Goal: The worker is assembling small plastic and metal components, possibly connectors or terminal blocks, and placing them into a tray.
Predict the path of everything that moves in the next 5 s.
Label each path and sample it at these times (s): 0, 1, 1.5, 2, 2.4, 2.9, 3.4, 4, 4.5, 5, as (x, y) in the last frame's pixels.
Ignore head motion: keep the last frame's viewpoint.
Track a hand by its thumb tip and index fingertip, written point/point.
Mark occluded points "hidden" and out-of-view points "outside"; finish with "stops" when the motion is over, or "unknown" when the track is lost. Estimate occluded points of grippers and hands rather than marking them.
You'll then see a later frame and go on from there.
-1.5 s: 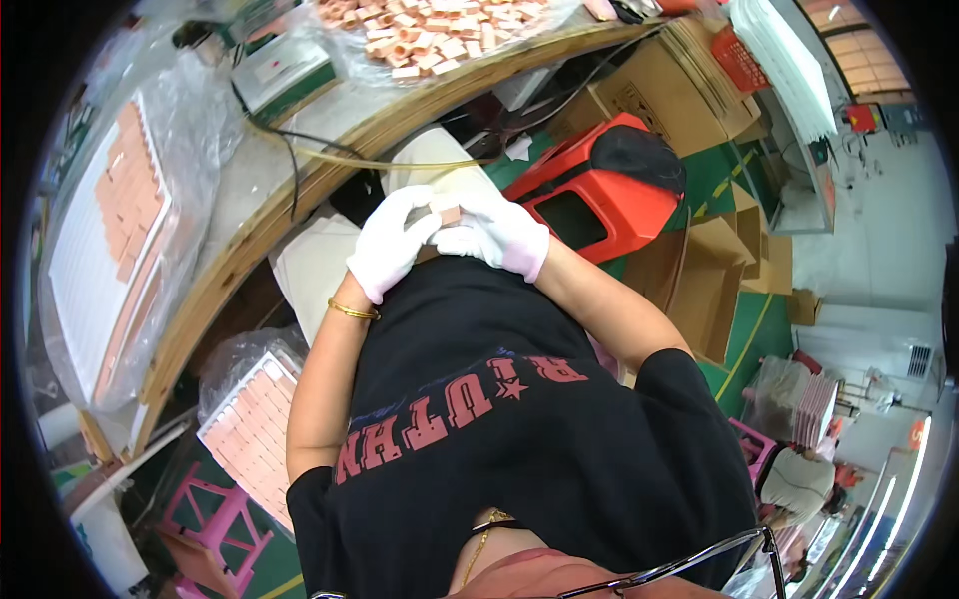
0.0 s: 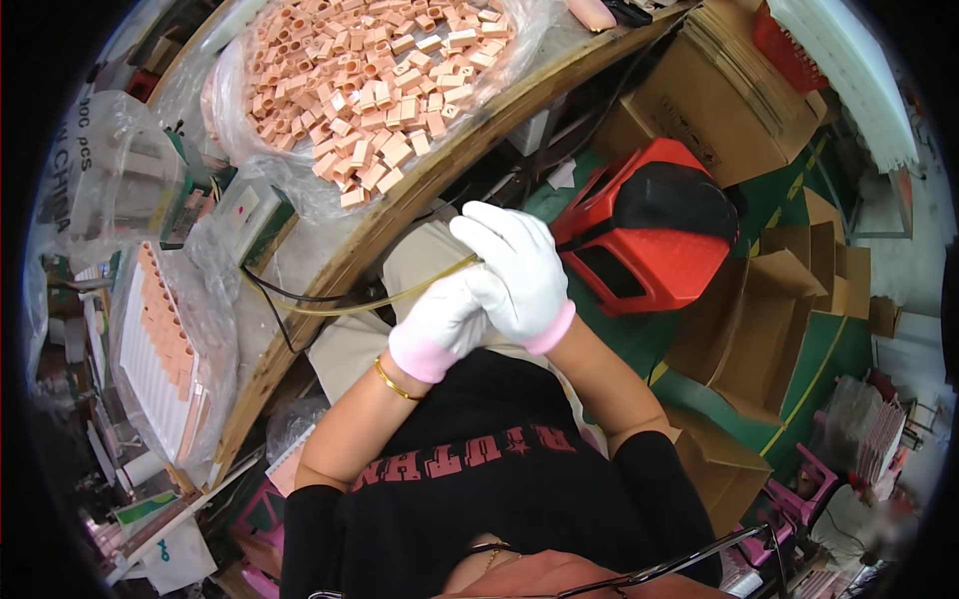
pink square plastic shell: hidden (359, 388) (320, 356) (285, 323) (241, 268) (246, 255) (249, 256) (254, 200) (242, 211) hidden
left hand: (493, 277)/(520, 265) (369, 340)/(392, 335) (328, 359)/(327, 348) (312, 319)/(323, 282) (270, 273)/(259, 247) (277, 262)/(263, 233) (281, 260)/(264, 231) (228, 275)/(195, 262) (164, 436)/(157, 444) (192, 307)/(184, 291)
right hand: (471, 273)/(465, 225) (383, 325)/(356, 296) (355, 377)/(310, 325) (296, 302)/(289, 291) (380, 190)/(383, 182) (278, 227)/(265, 212) (288, 237)/(267, 225) (283, 193)/(273, 157) (287, 235)/(273, 222) (259, 201)/(262, 180)

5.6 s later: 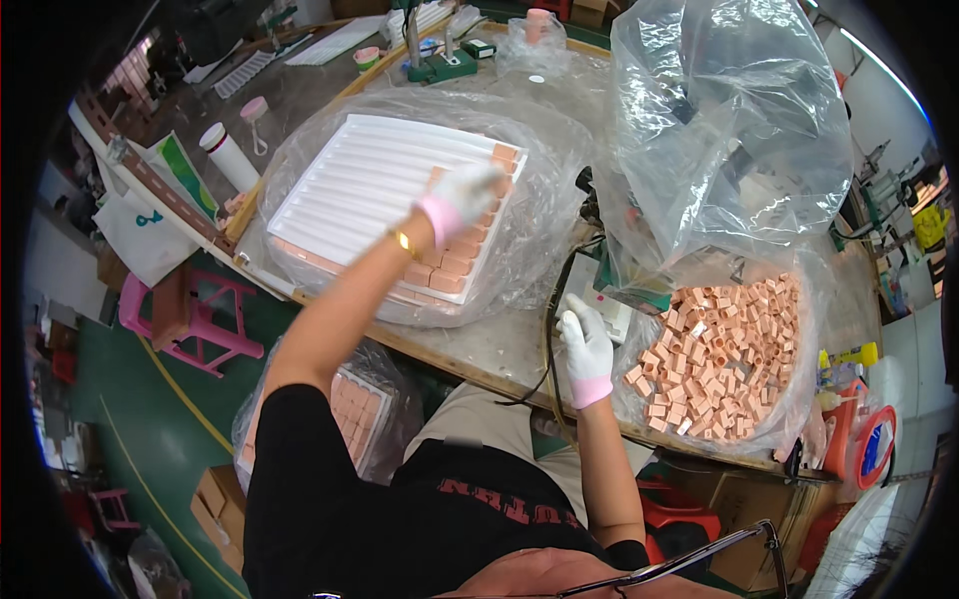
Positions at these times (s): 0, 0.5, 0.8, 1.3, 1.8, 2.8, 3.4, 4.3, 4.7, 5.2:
white grooved plastic tray: (393, 202) (393, 202) (413, 219) (408, 207) (394, 188) (255, 385) (300, 436) (314, 424) (322, 423) (322, 423)
left hand: (495, 196)/(503, 185) (462, 146)/(475, 133) (374, 120)/(371, 112) (344, 141)/(338, 147) (349, 118)/(340, 129) (145, 406)/(149, 394) (226, 478)/(233, 470) (255, 462)/(253, 460) (315, 350)/(309, 334) (431, 308)/(441, 285)
right hand: (567, 316)/(566, 301) (500, 287)/(497, 266) (484, 335)/(489, 335) (467, 313)/(477, 292) (481, 277)/(485, 268) (371, 341)/(353, 319) (358, 389)/(345, 377) (387, 380)/(385, 369) (442, 421)/(436, 407) (597, 385)/(604, 369)

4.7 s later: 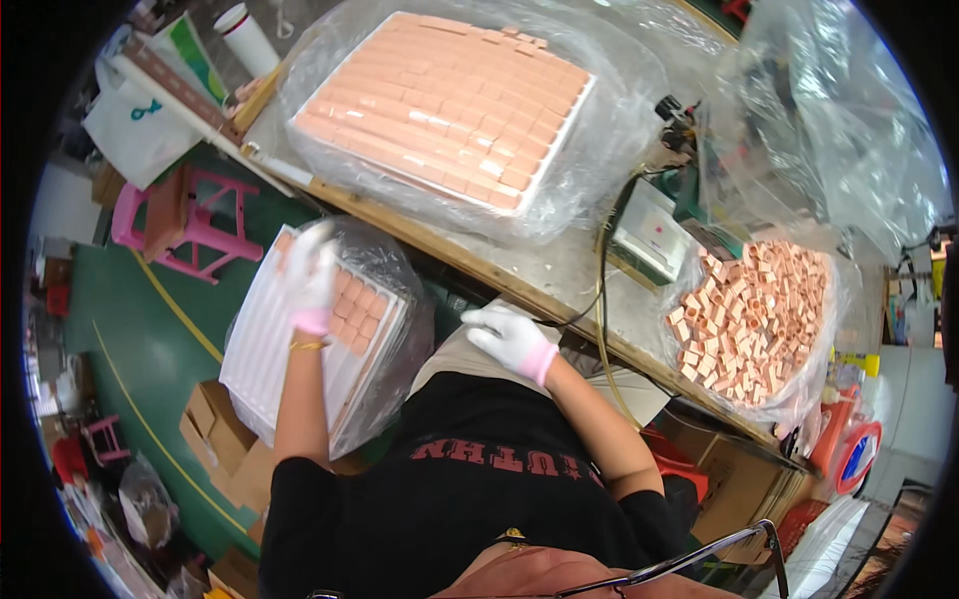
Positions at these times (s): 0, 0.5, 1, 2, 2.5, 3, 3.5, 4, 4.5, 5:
pink square plastic shell: hidden hidden (461, 208) (396, 203) (412, 215) (633, 265) (644, 274) hidden hidden hidden
pink square plastic shell: hidden hidden hidden hidden hidden hidden hidden hidden (608, 244) (645, 281)
pink plastic insert: hidden hidden hidden hidden hidden hidden hidden hidden (694, 282) (657, 282)
left hand: (330, 246)/(324, 227) (478, 206)/(497, 181) (465, 224)/(471, 195) (400, 216)/(394, 201) (419, 231)/(422, 201) (631, 284)/(634, 258) (633, 294)/(642, 249) (471, 193)/(445, 178) (602, 260)/(610, 228) (634, 294)/(645, 253)
right hand: (471, 336)/(466, 319) (646, 318)/(655, 302) (520, 246)/(524, 236) (564, 147)/(564, 150) (640, 250)/(638, 245) (671, 286)/(682, 267) (635, 286)/(651, 267) (658, 245)/(676, 239) (686, 292)/(690, 276) (638, 294)/(652, 271)

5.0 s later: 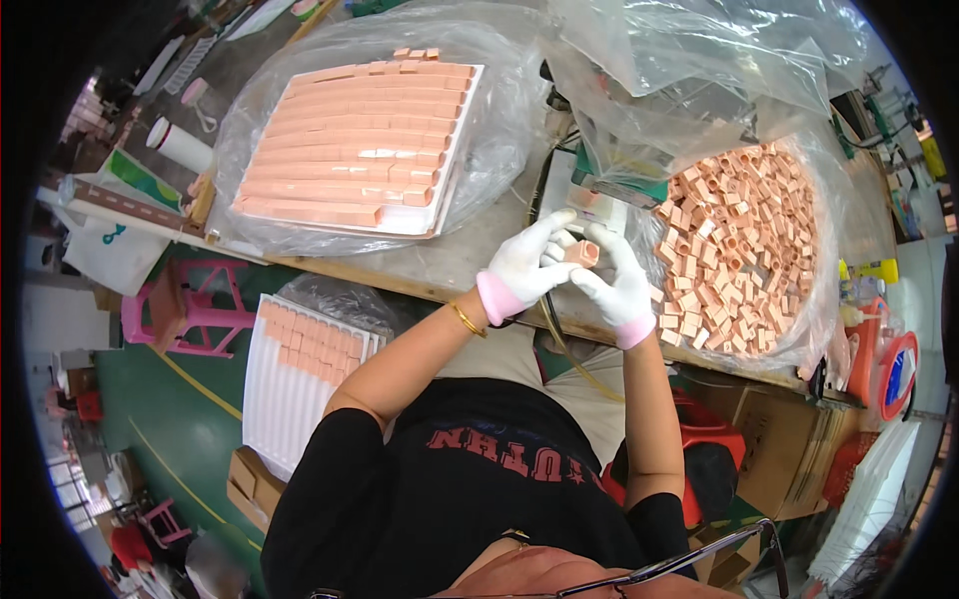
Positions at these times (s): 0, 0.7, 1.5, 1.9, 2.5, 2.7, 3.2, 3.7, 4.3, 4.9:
pink square plastic shell: hidden (409, 195) (567, 249) hidden hidden hidden hidden hidden hidden hidden
pink square plastic shell: hidden hidden hidden (411, 177) (556, 241) (579, 249) (612, 202) hidden hidden hidden
bunch of assembled pink tubes: hidden hidden hidden hidden hidden hidden (583, 193) (568, 180) (572, 180) (574, 203)
left hand: (569, 272)/(571, 225) (398, 206)/(402, 182) (553, 265)/(560, 228) (401, 186)/(406, 167) (544, 254)/(549, 228) (566, 266)/(573, 239) (547, 198)/(529, 153) (549, 188)/(538, 149) (563, 192)/(555, 157) (574, 217)/(555, 172)
right hand: (574, 271)/(583, 241) (654, 247)/(661, 239) (572, 260)/(587, 235) (594, 205)/(604, 191) (625, 263)/(627, 237) (599, 259)/(605, 228) (606, 215)/(619, 200) (578, 201)/(592, 179) (580, 200)/(592, 183) (590, 228)/(599, 206)

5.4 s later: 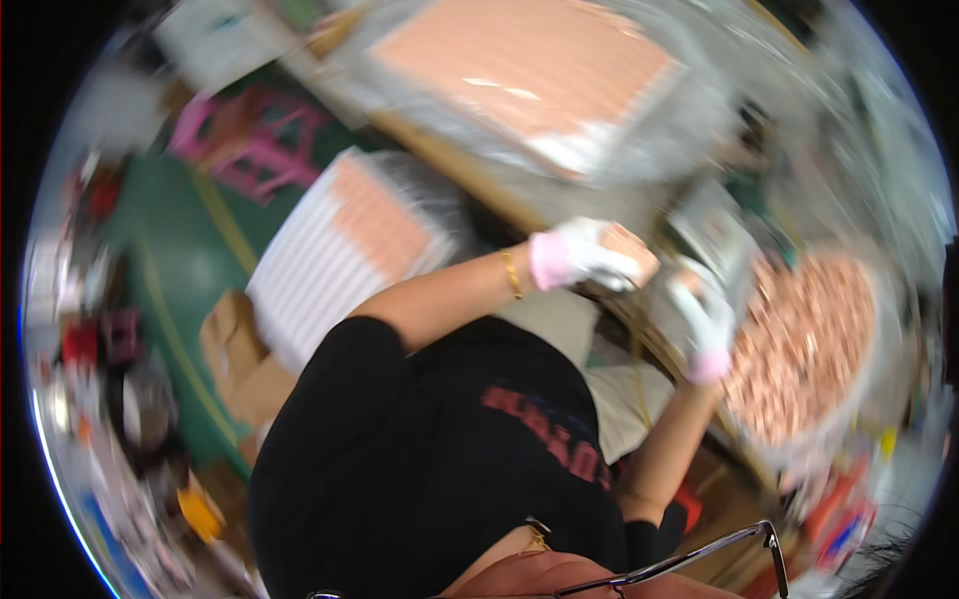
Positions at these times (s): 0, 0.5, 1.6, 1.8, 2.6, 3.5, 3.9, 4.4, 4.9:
bunch of assembled pink tubes: (629, 252) (312, 210) (328, 183) (325, 188) (322, 198) hidden hidden hidden hidden
left hand: (625, 269)/(637, 259) (317, 211)/(312, 208) (326, 185)/(322, 179) (320, 185)/(316, 177) (305, 191)/(302, 192) (322, 244)/(312, 234) (377, 254)/(364, 236) (404, 197)/(398, 194) (450, 219)/(450, 205)
right hand: (674, 289)/(675, 279) (682, 288)/(678, 275) (649, 284)/(646, 271) (607, 272)/(610, 258) (527, 269)/(539, 232) (537, 279)/(547, 247) (540, 287)/(551, 254) (553, 304)/(567, 273) (588, 304)/(604, 276)

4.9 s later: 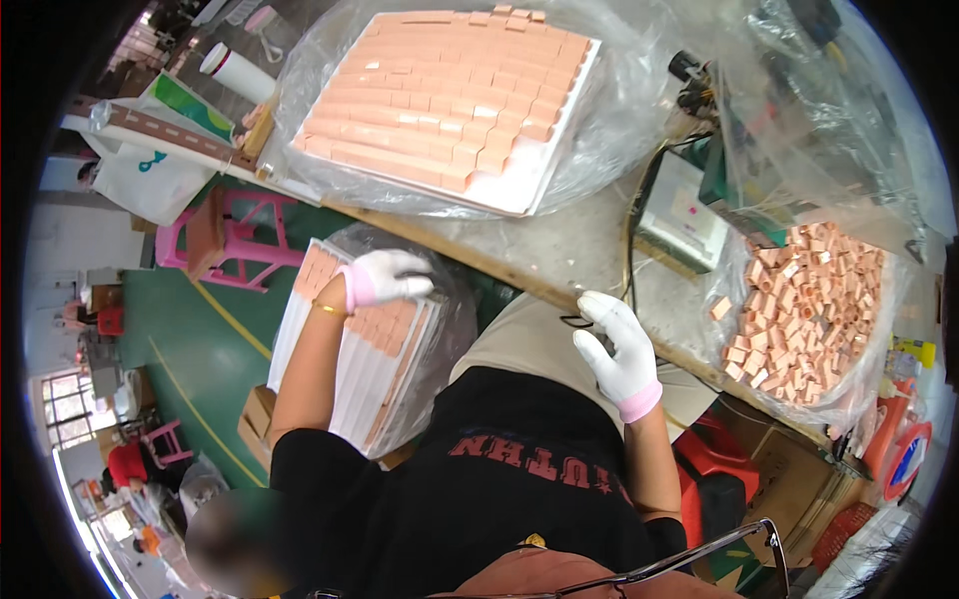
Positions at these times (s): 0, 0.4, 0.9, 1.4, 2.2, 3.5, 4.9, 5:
pink square plastic shell: hidden (439, 177) (453, 177) (652, 257) hidden hidden hidden hidden
pink plastic insert: (721, 308) (721, 308) (704, 287) (683, 262) hidden hidden hidden hidden
pink square plastic shell: hidden hidden hidden hidden (513, 126) (666, 242) hidden hidden
left hand: (425, 282)/(422, 265) (423, 181)/(438, 162) (441, 180)/(457, 162) (646, 281)/(656, 251) (504, 129)/(515, 113) (656, 255)/(674, 226) (669, 262)/(673, 230) (672, 269)/(676, 237)
right hand: (576, 337)/(585, 304) (644, 332)/(657, 308) (713, 315)/(711, 295) (672, 279)/(689, 248) (702, 218)/(718, 209) (668, 262)/(685, 231) (690, 256)/(707, 225) (684, 261)/(708, 232)

